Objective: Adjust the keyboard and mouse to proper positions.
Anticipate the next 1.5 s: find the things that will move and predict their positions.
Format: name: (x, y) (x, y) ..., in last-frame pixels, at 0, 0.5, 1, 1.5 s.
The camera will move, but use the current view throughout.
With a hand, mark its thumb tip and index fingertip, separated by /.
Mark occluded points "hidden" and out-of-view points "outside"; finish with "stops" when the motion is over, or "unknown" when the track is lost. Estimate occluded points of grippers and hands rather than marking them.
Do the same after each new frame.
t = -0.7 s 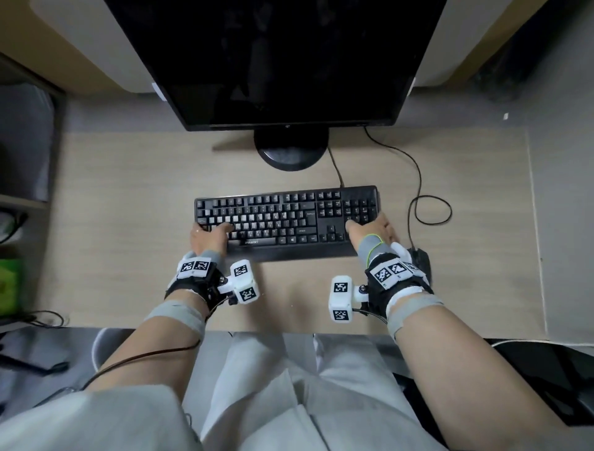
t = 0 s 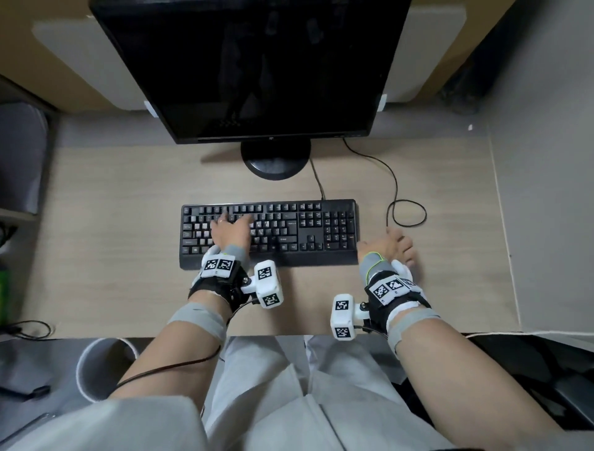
black wired mouse: (417, 237) (433, 217) (429, 244) (423, 247)
left hand: (251, 215)/(228, 214) (318, 222)/(300, 214) (338, 228)/(317, 220) (330, 231)/(309, 219)
right hand: (365, 249)/(388, 237) (418, 223)/(445, 220) (413, 253)/(438, 248) (416, 259)/(429, 243)

